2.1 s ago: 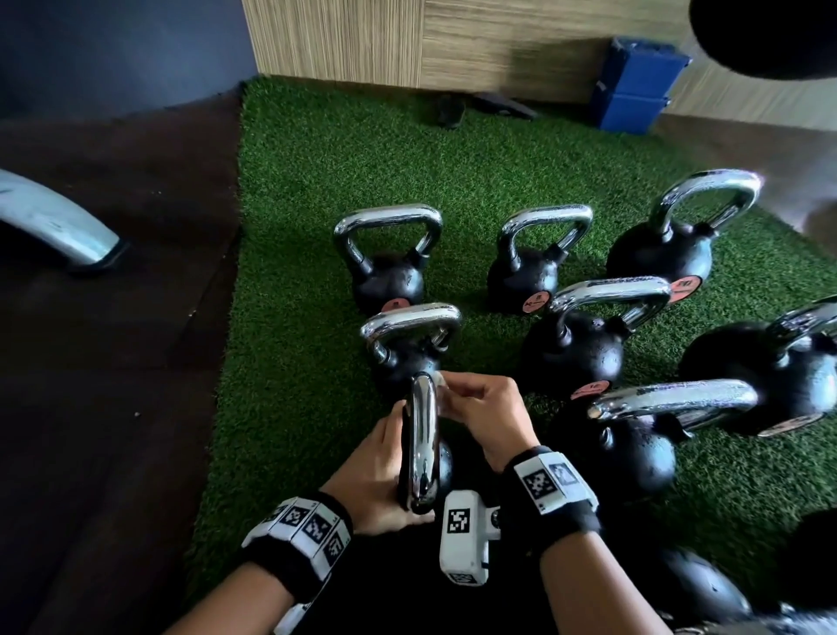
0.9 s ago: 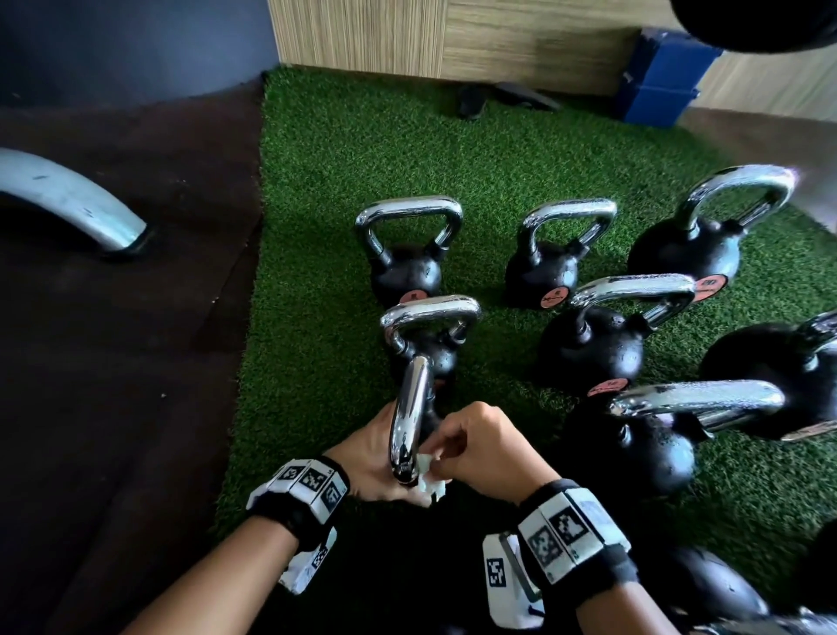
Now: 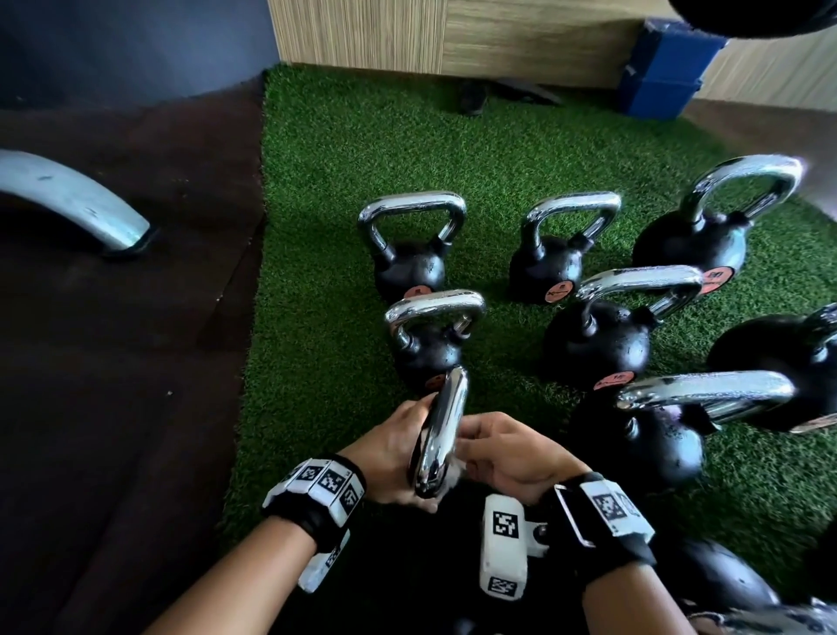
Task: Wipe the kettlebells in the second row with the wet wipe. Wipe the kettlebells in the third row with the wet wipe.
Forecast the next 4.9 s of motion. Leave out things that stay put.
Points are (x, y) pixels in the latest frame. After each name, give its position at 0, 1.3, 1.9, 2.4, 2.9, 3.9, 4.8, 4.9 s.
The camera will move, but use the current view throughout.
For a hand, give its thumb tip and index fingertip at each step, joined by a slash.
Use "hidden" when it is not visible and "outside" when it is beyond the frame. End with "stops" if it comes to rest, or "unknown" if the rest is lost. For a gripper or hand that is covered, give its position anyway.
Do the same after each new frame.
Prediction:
white wet wipe: (452, 474) (436, 396) (462, 421) (485, 442) (523, 431) (477, 283) (459, 290) (457, 292)
left hand: (438, 508)/(456, 409) (443, 511)/(456, 415) (465, 519)/(413, 371) (414, 464)/(395, 448) (373, 440)/(377, 386) (441, 349)/(435, 330) stops
right hand: (444, 446)/(426, 441) (453, 398)/(475, 406) (463, 403)/(445, 348) (495, 431)/(492, 423) (528, 421)/(517, 400) (470, 278)/(477, 278) (446, 273)/(453, 279) (447, 277)/(451, 280)

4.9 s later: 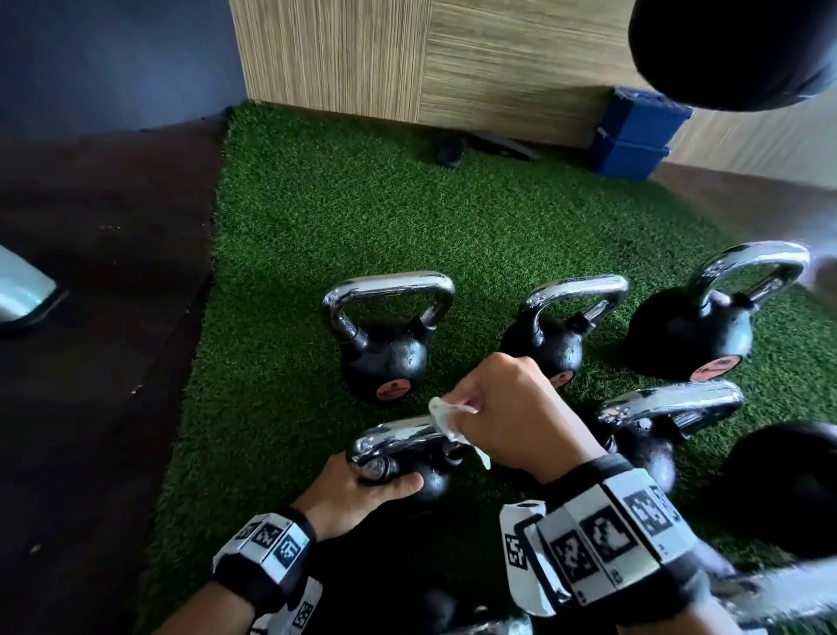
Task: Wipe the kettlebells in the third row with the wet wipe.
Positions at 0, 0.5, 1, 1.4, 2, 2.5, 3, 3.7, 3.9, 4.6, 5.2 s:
white wet wipe: (450, 420) (497, 435) (469, 477) (493, 388) (400, 391) (399, 436) (359, 455) (362, 485) (363, 460) (414, 404) (417, 405)
black kettlebell with chrome handle: (409, 462) (415, 460) (415, 460) (417, 464) (417, 464) (425, 455) (422, 457) (420, 461) (423, 456) (424, 444) (426, 448)
left hand: (419, 485)/(416, 447) (421, 485)/(416, 446) (422, 488)/(417, 446) (334, 383)/(351, 360) (401, 385)/(409, 362) (402, 428)/(403, 434) (352, 467)/(361, 435) (356, 490)/(354, 465) (360, 461)/(358, 445) (417, 398)/(415, 387) (415, 398)/(423, 383)
right hand: (437, 401)/(442, 400) (496, 416)/(483, 413) (486, 470)/(477, 476) (492, 386)/(492, 377) (442, 389)/(453, 354) (433, 471)/(445, 449) (435, 471)/(448, 455) (434, 472)/(446, 450) (459, 497)/(467, 473) (424, 468)/(418, 459) (422, 467)/(419, 453)

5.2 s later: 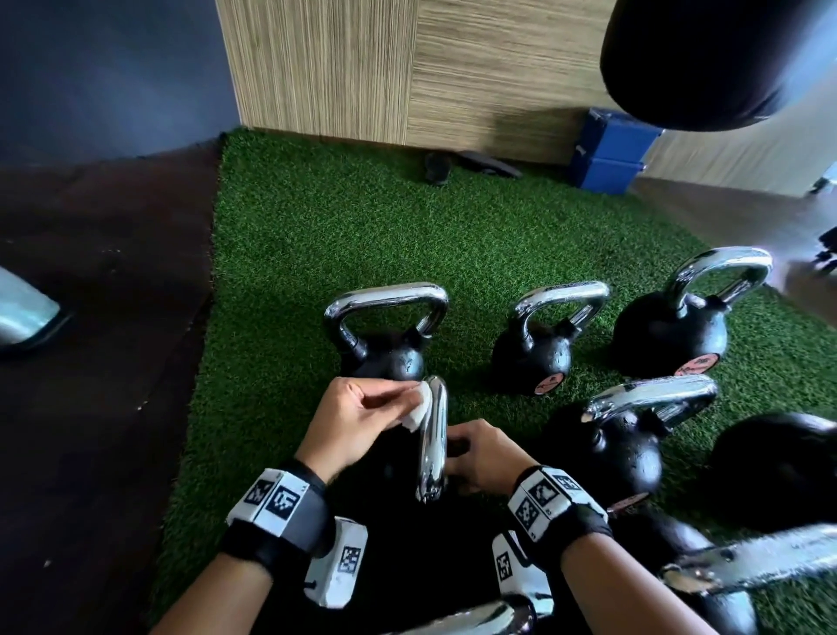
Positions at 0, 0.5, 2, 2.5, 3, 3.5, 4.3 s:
white wet wipe: (417, 407) (410, 491) (455, 396) (436, 394) (430, 403) (412, 439) (424, 473)
black kettlebell with chrome handle: (426, 449) (428, 451) (418, 457) (415, 450) (410, 444) (405, 436) (409, 442)
left hand: (415, 400)/(422, 386) (415, 476)/(416, 463) (415, 528)/(409, 399) (434, 518)/(422, 395) (427, 508)/(417, 407) (422, 499)/(431, 417) (422, 515)/(421, 411)
right hand: (424, 466)/(420, 454) (428, 466)/(424, 457) (453, 395)/(457, 381) (427, 397)/(431, 385) (423, 409)/(423, 389) (407, 446)/(417, 423) (419, 468)/(403, 464)

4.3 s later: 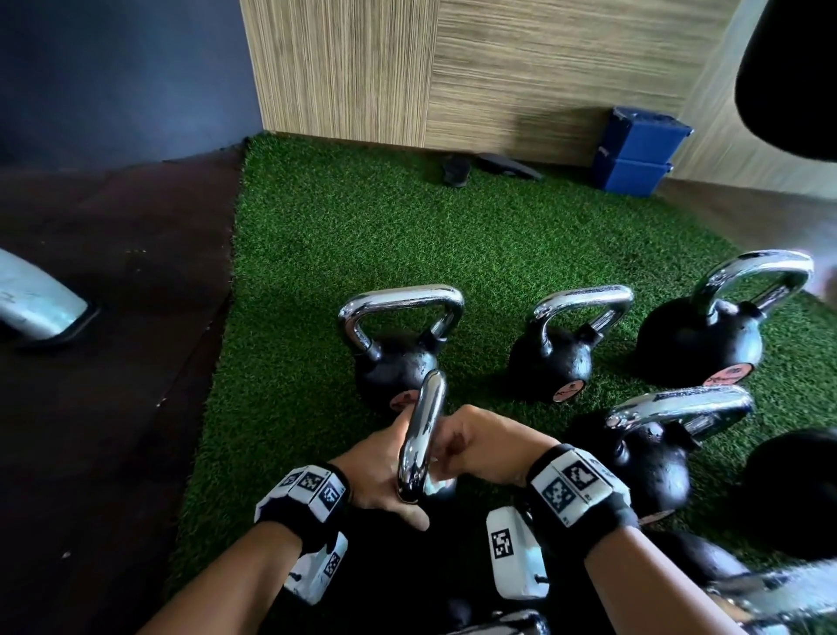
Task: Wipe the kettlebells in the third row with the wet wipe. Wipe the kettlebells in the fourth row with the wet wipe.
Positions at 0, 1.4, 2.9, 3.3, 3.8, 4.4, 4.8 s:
white wet wipe: (437, 481) (451, 414) (477, 456) (501, 366) (440, 273) (433, 292) (458, 296)
black kettlebell with chrome handle: (422, 448) (428, 455) (432, 468) stops
left hand: (435, 524)/(435, 416) (433, 525)/(439, 396) (385, 478)/(384, 458) (367, 458)/(363, 375) (399, 343)/(394, 326) stops
right hand: (432, 476)/(415, 471) (440, 413)/(450, 406) (480, 445)/(495, 445) (494, 368)/(496, 347) (428, 275)/(424, 263) (418, 285)/(424, 277) (457, 288)/(455, 289)

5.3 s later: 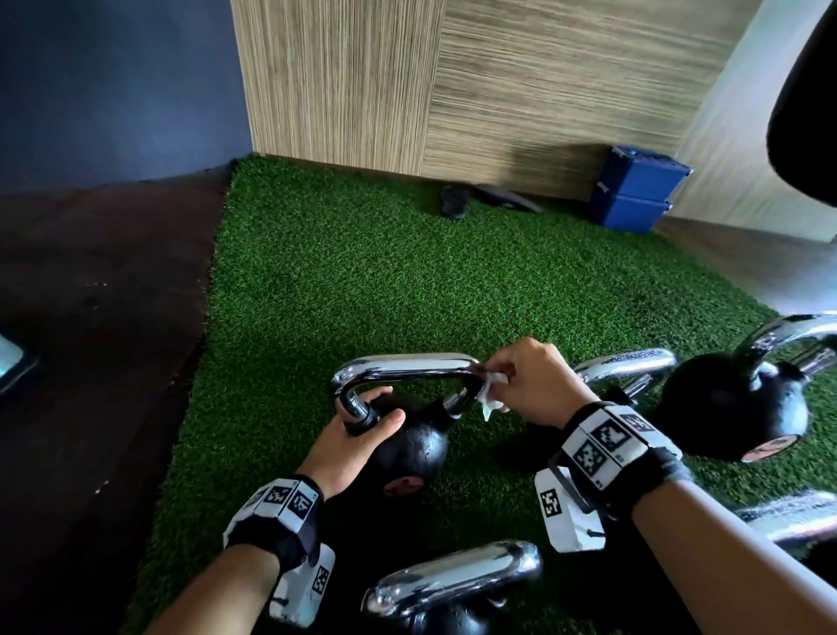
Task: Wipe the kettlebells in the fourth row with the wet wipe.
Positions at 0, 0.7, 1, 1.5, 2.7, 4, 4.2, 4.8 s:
white wet wipe: (492, 391) (447, 398) (407, 363) (418, 355) (338, 413) (400, 355) (402, 342) (414, 383)
left hand: (404, 414)/(395, 389) (384, 393)/(402, 400) (393, 351)/(413, 343) (420, 351)/(426, 342) (345, 427)/(339, 407) (401, 353)/(395, 340) (404, 334)/(399, 321) (417, 385)/(417, 365)
right hand: (488, 390)/(483, 384) (460, 403)/(457, 383) (409, 360)/(438, 313) (454, 432)/(444, 406) (432, 436)/(440, 404) (411, 427)/(411, 407) (419, 434)/(414, 426) (415, 431)/(413, 424)

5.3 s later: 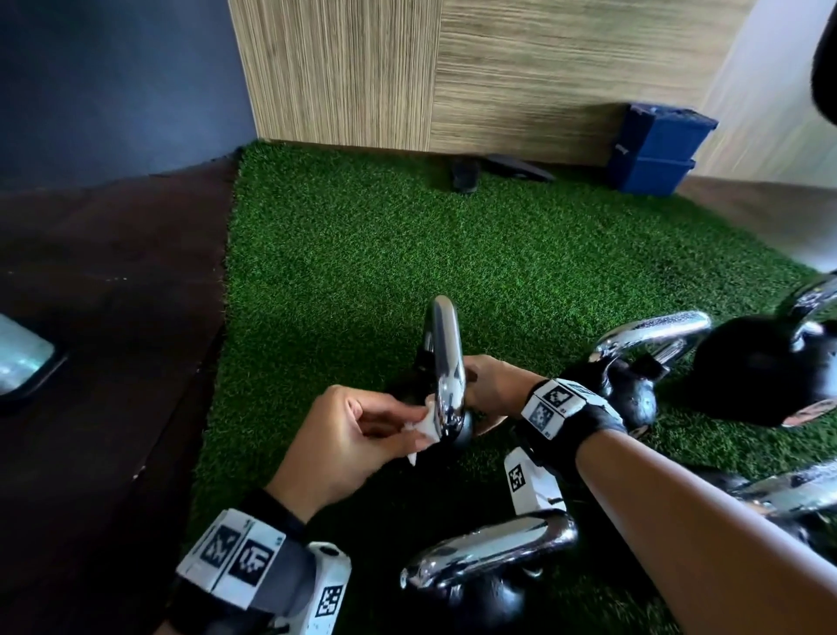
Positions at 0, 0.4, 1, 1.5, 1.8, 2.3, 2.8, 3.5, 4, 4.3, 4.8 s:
white wet wipe: (422, 429) (421, 426) (425, 317) (477, 324) (461, 340) (461, 322) (452, 296) (423, 347) (415, 378) (414, 370) (433, 399)
black kettlebell with chrome handle: (441, 389) (437, 388) (431, 397) (439, 387) (434, 385) (435, 384) (429, 375) (424, 369) (411, 368) (414, 373) (430, 386)
left hand: (430, 442)/(430, 413) (420, 444)/(428, 416) (411, 305)/(423, 312) (469, 466)/(415, 349) (445, 450)/(437, 353) (446, 454)/(436, 351) (446, 438)/(435, 375) (444, 417)/(447, 362) (426, 415)/(434, 381) (431, 425)/(441, 373) (437, 460)/(436, 363)
right hand: (441, 403)/(435, 395) (440, 399)/(438, 394) (427, 331)/(426, 290) (477, 328)/(481, 314) (454, 345)/(459, 333) (459, 327)/(463, 317) (454, 303)/(453, 290) (421, 347)/(430, 331) (412, 384)/(420, 365) (414, 382)/(400, 365) (431, 394)/(416, 388)

